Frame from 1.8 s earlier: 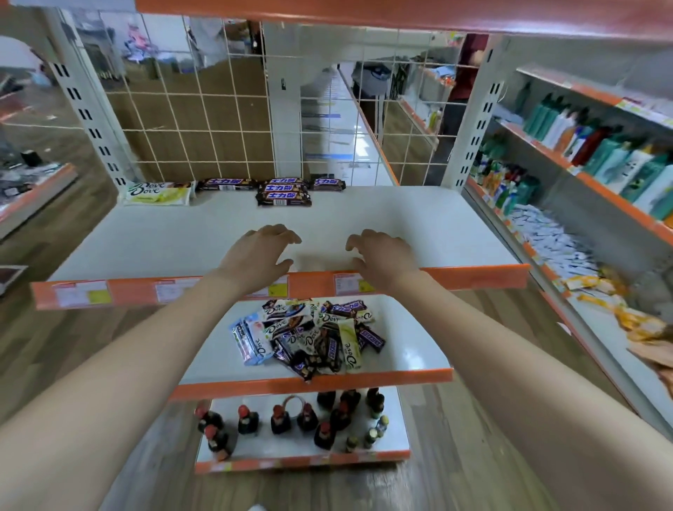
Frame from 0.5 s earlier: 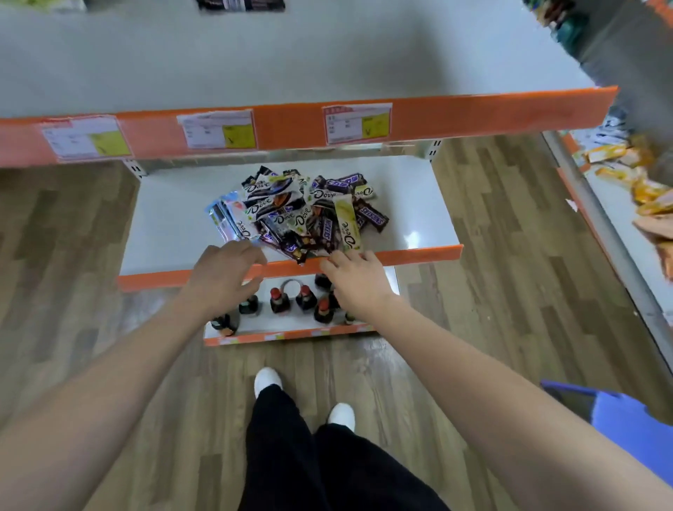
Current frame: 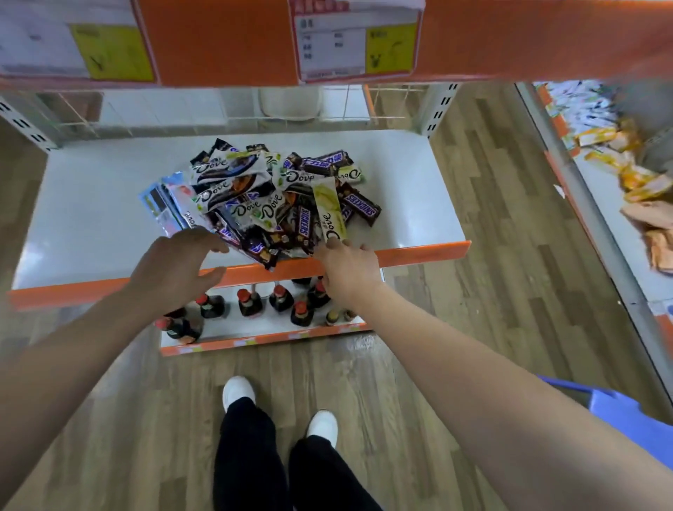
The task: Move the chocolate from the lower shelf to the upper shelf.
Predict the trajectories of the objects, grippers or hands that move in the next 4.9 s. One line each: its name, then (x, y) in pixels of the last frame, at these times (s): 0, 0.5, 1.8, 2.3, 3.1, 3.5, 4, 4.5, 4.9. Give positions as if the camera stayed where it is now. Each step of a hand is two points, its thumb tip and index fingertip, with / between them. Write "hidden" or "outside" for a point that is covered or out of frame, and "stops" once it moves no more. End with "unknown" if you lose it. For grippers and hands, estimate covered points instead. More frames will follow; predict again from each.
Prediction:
white and brown Dove bar: (269, 209) (269, 209) (263, 207) (267, 206) (267, 223) (244, 229) (240, 227) (224, 103) outside
small Snickers bar: (304, 224) (304, 224) (303, 233) (310, 236) (316, 241) (314, 245) (328, 238) (353, 173) outside
left hand: (219, 272)/(221, 252) (270, 216)/(252, 213) (245, 222)/(234, 209) (268, 222)/(247, 199) (248, 245)/(243, 215) (226, 255)/(217, 221) (210, 264)/(206, 219) (168, 141)/(160, 45) outside
right hand: (332, 268)/(319, 247) (325, 233)/(319, 224) (329, 244)/(320, 226) (313, 257)/(314, 232) (328, 260)/(322, 239) (321, 250)/(311, 225) (329, 249)/(316, 207) (344, 196)/(327, 127) (314, 12)/outside

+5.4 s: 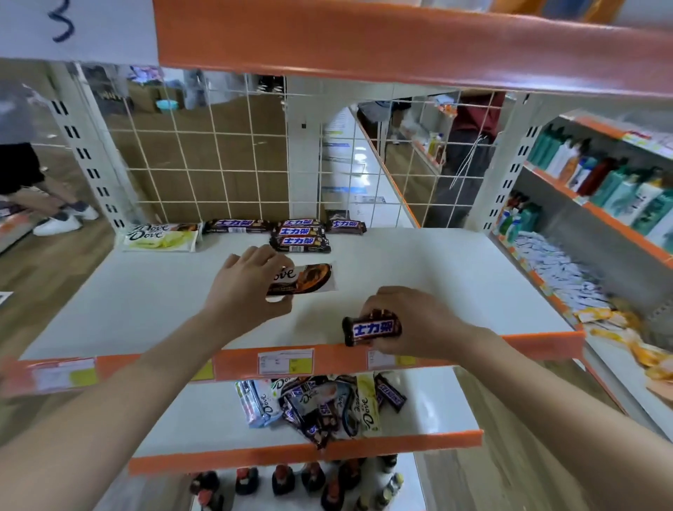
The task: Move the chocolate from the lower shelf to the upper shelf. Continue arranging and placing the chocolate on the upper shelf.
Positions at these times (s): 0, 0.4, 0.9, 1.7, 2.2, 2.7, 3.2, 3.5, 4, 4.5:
white and brown Dove bar: (298, 279) (305, 253) (301, 235) (301, 228) (291, 230) (259, 233) (177, 243) (159, 243) stops
small Snickers bar: (372, 329) (363, 284) (354, 246) (347, 230) (346, 234) (341, 229) (347, 231) stops
left hand: (285, 301)/(286, 269) (293, 273)/(294, 244) (290, 250)/(291, 227) (292, 243)/(290, 220) (282, 244)/(281, 221) (253, 247)/(252, 223) (172, 257)/(170, 229) (153, 256)/(153, 228) (149, 249)/(158, 227) (149, 246)/(157, 223)
right hand: (372, 339)/(361, 320) (361, 287)/(357, 273) (352, 248)/(351, 233) (346, 232)/(345, 217) (340, 238)/(341, 219) (327, 232)/(327, 214) (236, 247)/(235, 234) (210, 252)/(211, 241) (201, 255)/(202, 244) (211, 256)/(211, 247)

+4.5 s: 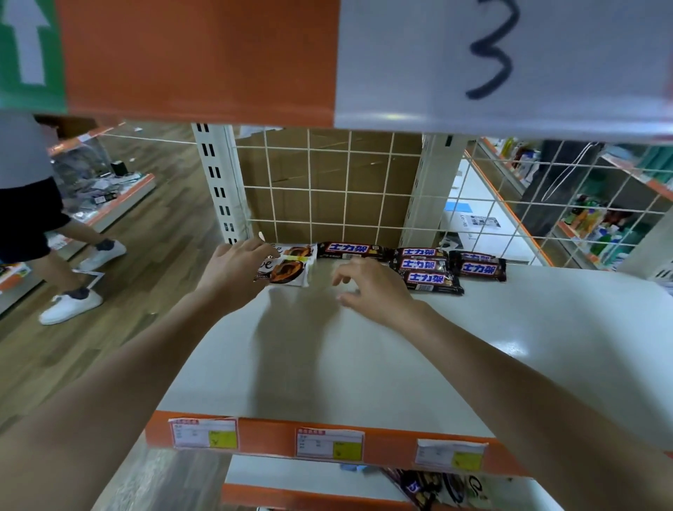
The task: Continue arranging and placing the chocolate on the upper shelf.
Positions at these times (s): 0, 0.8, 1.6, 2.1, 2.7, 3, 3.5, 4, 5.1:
pale yellow Dove bar: (503, 490) (503, 490) (503, 490) (503, 490) (503, 490) (503, 490) (488, 471) (490, 466) (476, 485)
left hand: (269, 274)/(277, 249) (401, 353)/(407, 322) outside/(498, 508) outside outside/(431, 499) (413, 508)/(412, 483) (419, 465)/(409, 443) (412, 468)/(404, 445) (413, 465)/(401, 443)
right hand: (336, 293)/(334, 282) (506, 375)/(498, 355) outside outside outside/(472, 505) (474, 505)/(470, 497) (461, 471)/(478, 454) (455, 463)/(476, 451) (473, 477)/(461, 448)

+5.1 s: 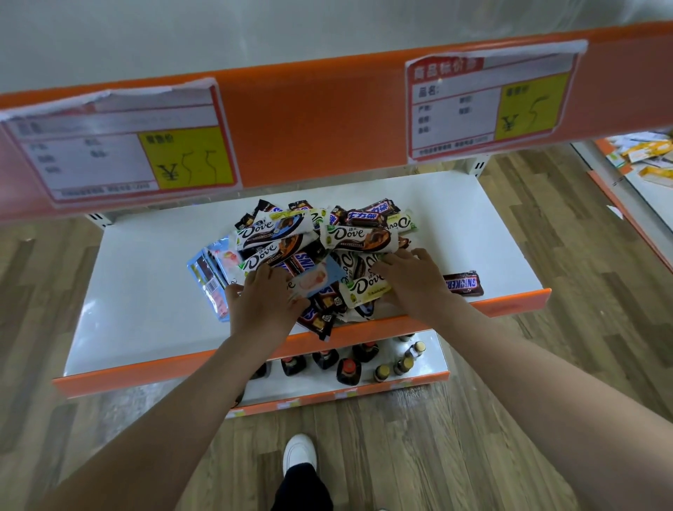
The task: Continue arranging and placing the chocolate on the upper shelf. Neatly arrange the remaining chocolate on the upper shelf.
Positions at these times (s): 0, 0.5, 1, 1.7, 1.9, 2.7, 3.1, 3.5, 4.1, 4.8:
light blue and pink Dove bar: (310, 279) (303, 286) (277, 315) (182, 375) (101, 370) hidden outside outside outside outside
pale yellow Dove bar: (370, 286) (384, 279) (392, 303) (389, 344) (385, 350) hidden outside outside outside outside
left hand: (302, 291)/(288, 272) (290, 297)/(277, 285) (242, 361)/(237, 329) (168, 411)/(146, 346) (106, 423)/(69, 337) outside outside outside outside outside
right hand: (384, 287)/(369, 262) (408, 323)/(405, 286) (409, 317)/(404, 281) (414, 379)/(403, 302) (425, 429)/(417, 324) outside outside outside outside outside

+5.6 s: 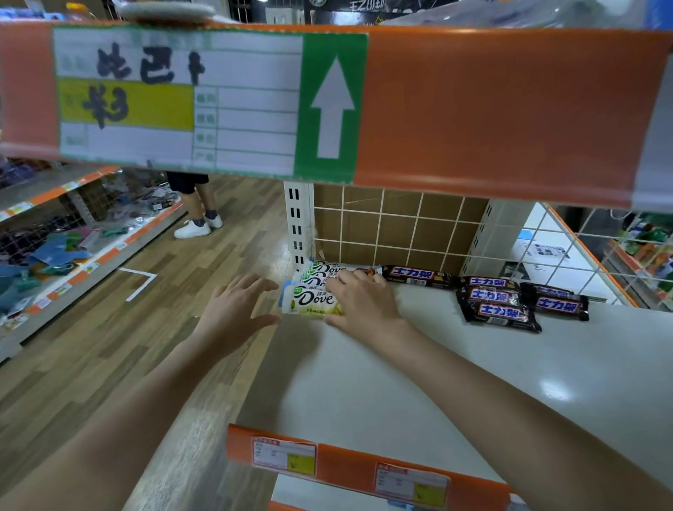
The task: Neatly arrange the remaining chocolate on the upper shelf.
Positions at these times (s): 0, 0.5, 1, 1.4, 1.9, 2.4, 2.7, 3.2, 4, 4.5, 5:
pale yellow Dove bar: (319, 300) (323, 300) (332, 300) stops
left hand: (281, 317)/(276, 283) (299, 311)/(292, 285) (297, 301)/(290, 277) (357, 329)/(349, 304) (481, 423)/(473, 388) outside/(654, 498) outside outside outside/(446, 503) (455, 498)/(442, 481) (471, 507)/(445, 467)
right hand: (320, 313)/(326, 284) (323, 310)/(329, 286) (351, 314)/(357, 284) (442, 345)/(444, 321) (642, 465)/(626, 430) outside outside outside outside outside/(484, 495) outside/(484, 494)

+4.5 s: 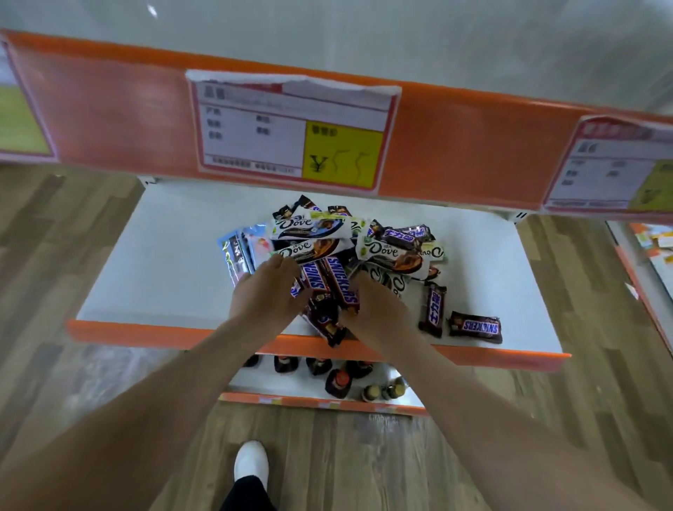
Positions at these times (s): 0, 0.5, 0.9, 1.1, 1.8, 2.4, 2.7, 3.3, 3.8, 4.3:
white and brown Dove bar: (311, 249) (311, 249) (311, 249) (311, 249) (308, 250) (325, 270) (319, 288) (308, 290) (310, 299) (300, 317)
long Snickers bar: (340, 281) (343, 284) (369, 297) (373, 299) (389, 306) (384, 309) (385, 311) (385, 310) (387, 315) (399, 334)
left hand: (311, 283)/(299, 270) (332, 291)/(308, 258) (329, 292)/(309, 261) (328, 292)/(309, 266) (301, 273)/(289, 253) (321, 286)/(310, 264) (310, 297)/(311, 265) (297, 307)/(295, 277) (295, 317)/(297, 287) (280, 340)/(284, 303)
right hand: (342, 303)/(352, 280) (338, 304)/(354, 281) (394, 308)/(387, 309) (392, 312)/(396, 310) (396, 355)/(410, 326) (395, 349)/(401, 323) (401, 318)/(403, 298) (398, 321)/(405, 301) (406, 330)/(405, 307) (427, 348)/(422, 319)

